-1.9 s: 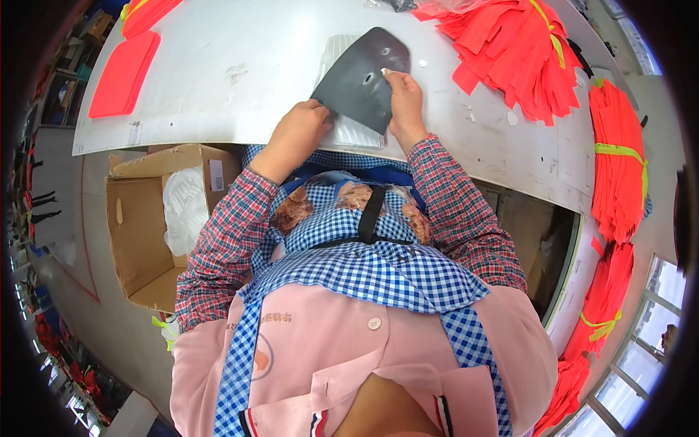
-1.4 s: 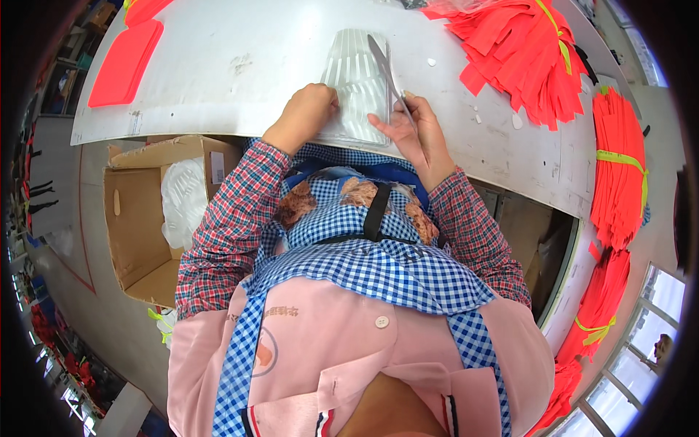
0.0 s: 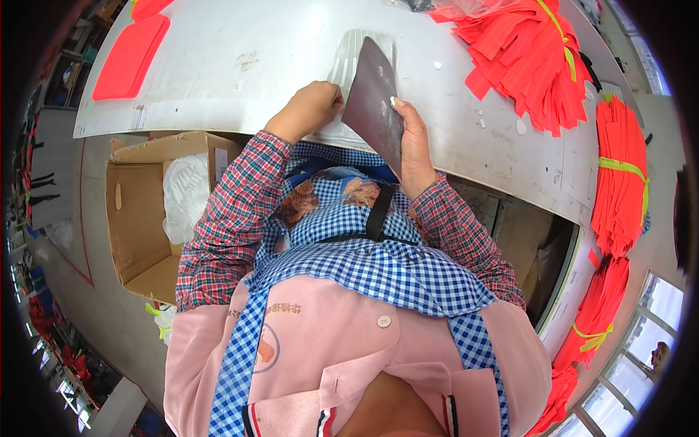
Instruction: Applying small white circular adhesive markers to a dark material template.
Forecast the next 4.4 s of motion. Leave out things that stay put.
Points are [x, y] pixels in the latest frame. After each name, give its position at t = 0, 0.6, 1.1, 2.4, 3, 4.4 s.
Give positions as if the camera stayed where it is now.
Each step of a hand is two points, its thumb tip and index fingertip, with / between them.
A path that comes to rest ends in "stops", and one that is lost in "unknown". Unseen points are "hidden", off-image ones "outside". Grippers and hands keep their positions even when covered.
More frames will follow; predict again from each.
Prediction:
dark template with two holes: [375, 101] [377, 104] [376, 103] [382, 102] [376, 103] [373, 80]
small white chalk piece: [393, 101] [394, 107] [391, 106] [394, 104] [400, 101] [392, 70]
translucent striped sheet: [347, 71] [341, 78] [134, 109] [189, 201] stops
left hand: [338, 108]/[336, 104] [305, 73]/[308, 67] [113, 160]/[114, 155] [254, 102]/[243, 82] [340, 107]/[320, 84] [329, 103]/[324, 83]
right hand: [397, 103]/[384, 103] [399, 107]/[385, 106] [396, 107]/[384, 107] [398, 104]/[387, 103] [406, 104]/[397, 104] [395, 71]/[396, 76]

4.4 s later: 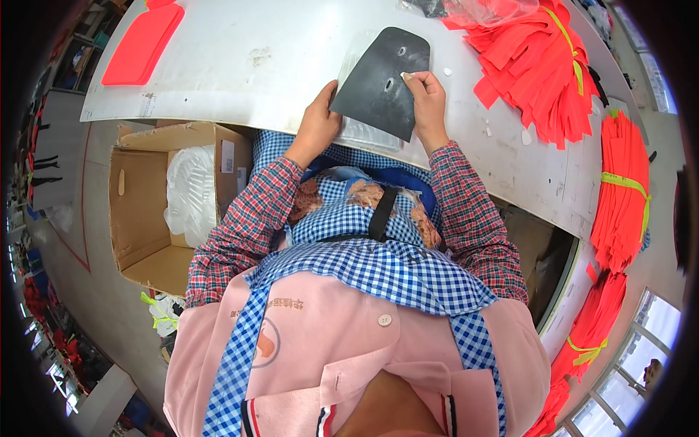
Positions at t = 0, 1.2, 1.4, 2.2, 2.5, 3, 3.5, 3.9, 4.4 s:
dark template with two holes: [383, 83] [373, 88] stops
small white chalk piece: [403, 74] [384, 91] [385, 91] [385, 93] [386, 93] [387, 94] [378, 88] [366, 95] [367, 101]
left hand: [338, 104]/[334, 83] [352, 139]/[347, 105] [353, 140]/[346, 105] [356, 137]/[349, 103] [357, 135]/[348, 101] [357, 117]/[353, 89] [355, 116]/[358, 92] stops
right hand: [406, 76]/[406, 80] [386, 94]/[393, 94] [387, 95]/[393, 95] [388, 96]/[394, 96] [390, 97]/[395, 97] [390, 98]/[397, 97] [383, 92]/[386, 94] [370, 95]/[378, 97] [370, 97]/[380, 101]

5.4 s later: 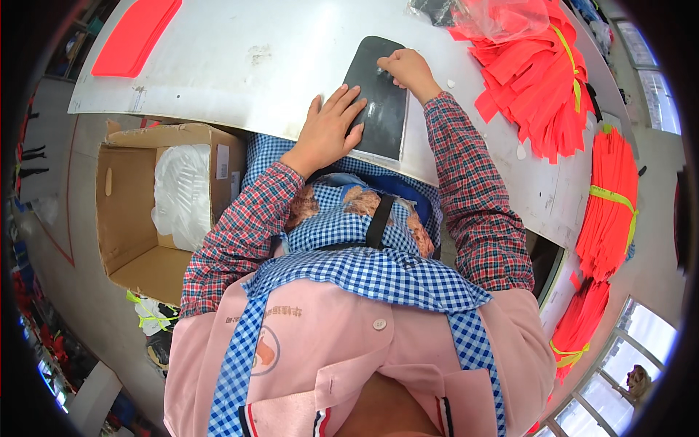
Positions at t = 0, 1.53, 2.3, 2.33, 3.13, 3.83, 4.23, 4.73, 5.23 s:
dark template with two holes: [376, 96] [393, 91] [430, 104] [430, 104] [435, 115] [402, 105] [385, 114] [392, 116] [393, 114]
small white chalk piece: [379, 66] [409, 86] [448, 100] [448, 99] [433, 112] [416, 126] [401, 113] [404, 119] [404, 118]
translucent striped sheet: hidden [370, 132] [383, 95] [383, 93] [394, 107] [373, 102] [367, 66] [367, 73] [154, 92]
right hand: [379, 61]/[389, 72] [409, 87]/[408, 90] [452, 103]/[438, 100] [452, 103]/[438, 100] [453, 104]/[445, 106] [421, 125]/[414, 127] [406, 117]/[392, 112] [409, 120]/[396, 113] [409, 119]/[397, 114]

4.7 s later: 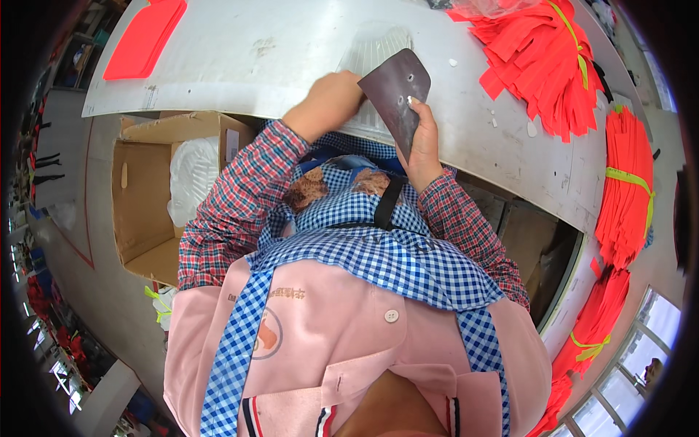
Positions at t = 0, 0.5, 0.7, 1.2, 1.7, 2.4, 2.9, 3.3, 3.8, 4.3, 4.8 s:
dark template with two holes: [396, 95] [398, 94] [400, 95] [401, 92] [396, 93] [394, 94] [396, 95] [390, 90] [380, 78] stops
small white chalk piece: [411, 99] [411, 99] [412, 99] [414, 98] [411, 99] [409, 99] [409, 99] [407, 87] [385, 75] [394, 75] [400, 85]
translucent striped sheet: [369, 57] [164, 89] [169, 167] [208, 174] [210, 177] [205, 182] [196, 177] stops
left hand: [358, 95]/[361, 90] [140, 146]/[140, 140] [169, 186]/[168, 186] [217, 196]/[214, 195] [200, 164]/[196, 154] [186, 179]/[182, 184] [304, 105]/[307, 90] [336, 121]/[348, 105] [327, 108]/[345, 81] [347, 125]/[353, 99] [343, 125]/[352, 100]
right hand: [415, 100]/[402, 94] [415, 100]/[403, 96] [415, 99]/[404, 95] [416, 98]/[406, 94] [414, 99]/[404, 95] [414, 99]/[402, 96] [413, 100]/[402, 96] [415, 90]/[413, 91] [389, 76]/[393, 77] [394, 79]/[400, 80] [403, 89]/[408, 90]

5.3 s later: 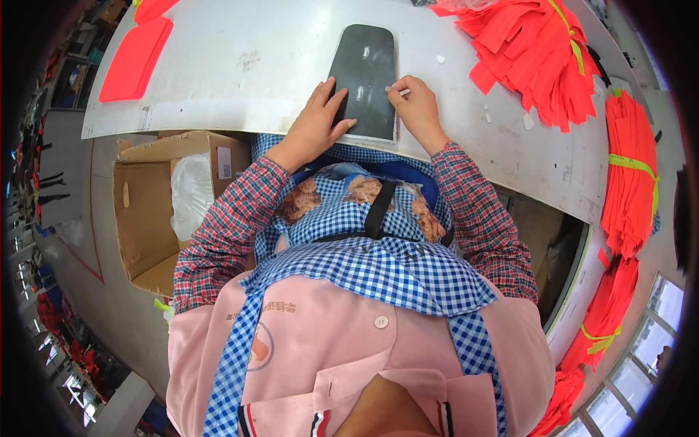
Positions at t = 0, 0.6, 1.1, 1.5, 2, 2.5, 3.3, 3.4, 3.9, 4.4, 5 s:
small white chalk piece: [388, 88] [388, 85] [362, 89] [360, 90] [362, 89] [361, 90] [366, 52] [365, 52] [388, 56] [424, 64] [377, 69]
left hand: [351, 122]/[343, 90] [345, 111]/[346, 89] [340, 107]/[349, 88] [329, 107]/[347, 90] [341, 98]/[352, 79] [344, 104]/[353, 83] [348, 107]/[355, 85] [348, 107]/[355, 85] [348, 105]/[355, 85] [345, 103]/[353, 84] [340, 104]/[350, 84]
right hand: [389, 92]/[396, 92] [390, 89]/[396, 90] [364, 92]/[371, 93] [362, 91]/[369, 93] [363, 90]/[369, 93] [358, 92]/[370, 98] [363, 51]/[373, 60] [363, 49]/[374, 59] [388, 53]/[392, 61] [421, 66]/[420, 73] [378, 72]/[385, 71]

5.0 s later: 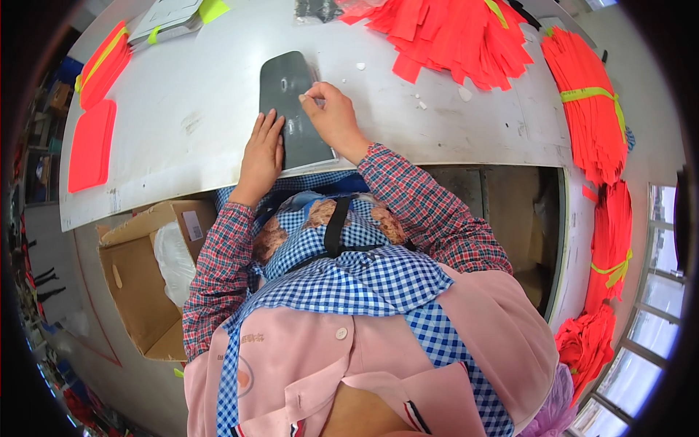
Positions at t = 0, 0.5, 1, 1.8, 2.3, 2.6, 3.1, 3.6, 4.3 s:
dark template with two holes: [293, 111] [298, 99] [341, 91] [303, 119] [311, 118] [311, 119] [318, 113] [318, 114] [287, 115]
small white chalk piece: [300, 97] [306, 99] [357, 90] [325, 118] [331, 121] [331, 122] [338, 119] [339, 120] [300, 112]
translucent striped sheet: hidden [300, 158] [294, 113] [273, 109] [276, 109] [220, 107] [147, 261] [185, 258] [173, 266]
left hand: [279, 140]/[282, 119] [265, 139]/[261, 123] [293, 146]/[288, 136] [287, 135]/[285, 130] [301, 151]/[297, 140] [187, 131]/[196, 134] [161, 283]/[160, 284] [209, 271]/[202, 270] [293, 158]/[274, 129]
right hand: [301, 100]/[309, 97] [307, 102]/[312, 101] [361, 89]/[357, 93] [329, 118]/[319, 120] [336, 119]/[328, 122] [335, 122]/[328, 124] [340, 118]/[333, 119] [339, 117]/[331, 119] [304, 113]/[309, 112]

